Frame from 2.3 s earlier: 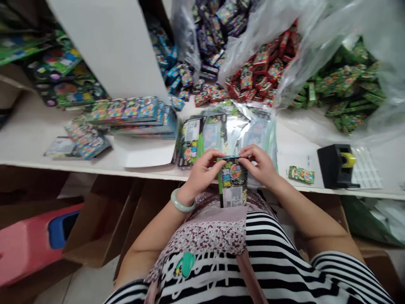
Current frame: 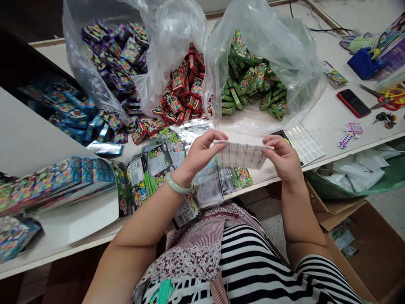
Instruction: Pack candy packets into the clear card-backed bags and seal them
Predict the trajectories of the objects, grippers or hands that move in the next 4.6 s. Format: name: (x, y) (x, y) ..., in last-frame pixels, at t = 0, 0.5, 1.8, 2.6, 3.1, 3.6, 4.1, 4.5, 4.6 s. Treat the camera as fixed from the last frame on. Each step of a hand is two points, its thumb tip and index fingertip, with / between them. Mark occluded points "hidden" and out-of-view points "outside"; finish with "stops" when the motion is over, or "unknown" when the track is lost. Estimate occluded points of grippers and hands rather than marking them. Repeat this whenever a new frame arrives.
white sticker sheet: (241, 155) (233, 171) (224, 184) (222, 184) (218, 179) (219, 183) (221, 173) (224, 168) (216, 162)
left hand: (227, 144)/(223, 144) (221, 149)/(216, 151) (221, 158)/(214, 164) (223, 161)/(214, 168) (219, 159)/(211, 166) (218, 159)/(212, 168) (214, 158)/(209, 157) (214, 157)/(210, 150) (206, 153)/(202, 146)
right hand: (259, 148)/(262, 148) (252, 155)/(256, 159) (236, 164)/(241, 171) (230, 164)/(233, 169) (231, 166)/(235, 170) (230, 168)/(234, 171) (240, 168)/(241, 150) (248, 156)/(253, 142) (244, 167)/(249, 154)

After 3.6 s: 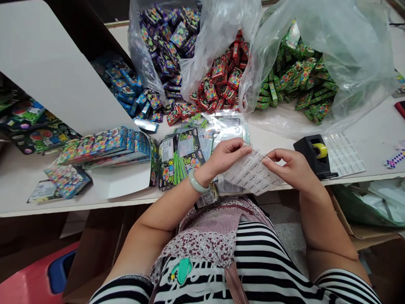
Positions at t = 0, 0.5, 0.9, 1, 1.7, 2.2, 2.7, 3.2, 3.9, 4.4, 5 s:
black and green card-backed bag: (206, 194) (206, 194) (206, 194) (206, 194) (206, 194) (206, 194) (206, 194) (194, 180) (189, 202) stops
white sticker sheet: (253, 172) (254, 164) (254, 160) (245, 153) (258, 150) (275, 162) (277, 162) (269, 159) stops
green candy packet: (269, 174) (269, 174) (269, 174) (269, 174) (295, 160) (278, 167) stops
left hand: (255, 150)/(245, 157) (249, 148)/(241, 147) (245, 148)/(241, 140) (237, 142)/(233, 135) (249, 140)/(247, 134) (261, 148)/(263, 149) (259, 148)/(262, 149) (190, 147)/(190, 138) (187, 180)/(188, 176) (185, 175)/(187, 176) (192, 183)/(182, 172)
right hand: (262, 161)/(264, 166) (271, 164)/(273, 146) (280, 153)/(286, 141) (271, 165)/(279, 152) (291, 169)/(294, 153) (289, 156)/(284, 151) (298, 154)/(293, 155) (223, 175)/(225, 174) (183, 174)/(189, 174) (186, 172)/(193, 171) (182, 179)/(191, 174)

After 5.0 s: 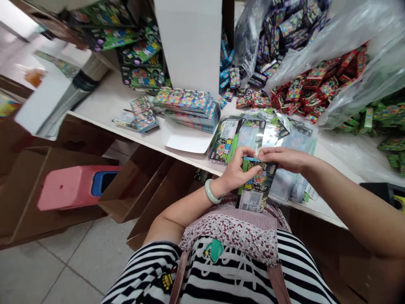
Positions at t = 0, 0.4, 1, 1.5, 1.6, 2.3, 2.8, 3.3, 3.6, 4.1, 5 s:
black and green card-backed bag: (256, 186) (225, 136) (189, 99) (184, 95) stops
black and green card-backed bag: hidden hidden (243, 146) (242, 147) (244, 147) (246, 151) (248, 163) (258, 140) (256, 142) (263, 168) (264, 175)
left hand: (261, 169)/(253, 155) (207, 158)/(213, 147) (192, 114)/(194, 92) (247, 168)/(245, 151) (251, 169)/(248, 152) (246, 136)/(253, 131) (248, 148)/(256, 138) (251, 139)/(252, 134) (250, 160)/(250, 154) (253, 157)/(252, 140) (260, 150)/(258, 147)
right hand: (256, 161)/(260, 161) (263, 153)/(259, 156) (266, 164)/(263, 165) (242, 135)/(240, 127) (240, 138)/(241, 126) (259, 142)/(258, 142) (269, 141)/(265, 136) (267, 146)/(265, 148) (263, 156)/(265, 154) (277, 161)/(291, 140) (280, 157)/(283, 156)

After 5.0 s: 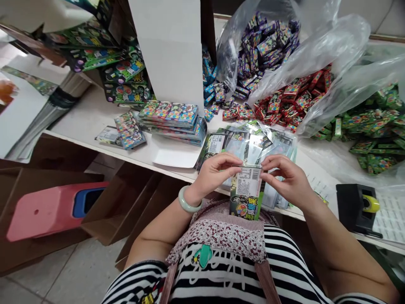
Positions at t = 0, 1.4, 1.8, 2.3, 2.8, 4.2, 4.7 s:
black and green card-backed bag: (247, 193) (252, 196) (254, 196) (266, 194) (269, 194) (255, 197) (272, 195)
left hand: (242, 169)/(240, 165) (246, 175)/(245, 173) (247, 174)/(244, 171) (254, 169)/(253, 168) (256, 168)/(253, 168) (259, 174)/(255, 173) (261, 176)/(266, 171)
right hand: (260, 173)/(263, 172) (264, 179)/(263, 177) (265, 176)/(265, 175) (305, 176)/(301, 169) (327, 185)/(323, 184) (257, 169)/(263, 172) (263, 164)/(263, 165)

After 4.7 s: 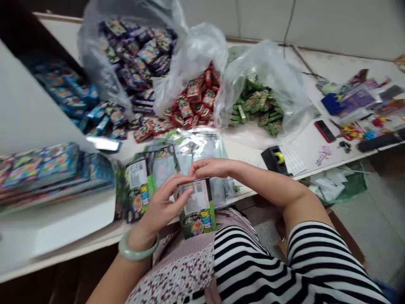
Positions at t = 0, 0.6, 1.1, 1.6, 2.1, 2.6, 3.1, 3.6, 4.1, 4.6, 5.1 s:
black and green card-backed bag: (197, 208) (175, 205) (182, 194) (186, 191) (190, 188) stops
clear plastic bag of green candy packets: (263, 97) (262, 99) (262, 92) (266, 95) (264, 99) (271, 90) (270, 93) (269, 95) (267, 85) (254, 98) (257, 102)
left hand: (191, 190)/(194, 181) (153, 185)/(150, 178) (166, 173)/(162, 167) unknown
right hand: (193, 174)/(192, 176) (302, 97)/(300, 95) (306, 79)/(303, 77) (251, 134)/(248, 131) (243, 136)/(241, 137) (260, 117)/(255, 116) (262, 119)/(255, 118) (258, 122)/(250, 123) (240, 126)/(239, 118) (236, 139)/(237, 136) (243, 57)/(238, 36)

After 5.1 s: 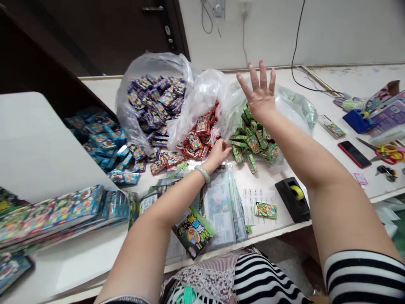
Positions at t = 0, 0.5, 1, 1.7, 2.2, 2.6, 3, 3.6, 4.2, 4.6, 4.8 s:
black and green card-backed bag: (192, 231) (192, 231) (192, 231) (192, 231) (192, 231) (192, 231) (192, 231) (192, 231) (190, 231) (182, 235) (179, 232)
green candy packet: (251, 164) (251, 164) (251, 164) (251, 164) (258, 172) (252, 189) (208, 221) (194, 245) (211, 243) (206, 248) (207, 245)
left hand: (231, 148)/(230, 146) (237, 139)/(234, 131) unknown
right hand: (247, 95)/(241, 79) (247, 103)/(251, 108) (241, 111)/(233, 100) (249, 101)/(250, 95) (257, 180)/(261, 170) (254, 188)/(251, 179) (220, 203)/(213, 192) (212, 231)/(195, 212) (226, 232)/(219, 203) (219, 224)/(212, 203) (221, 229)/(206, 211)

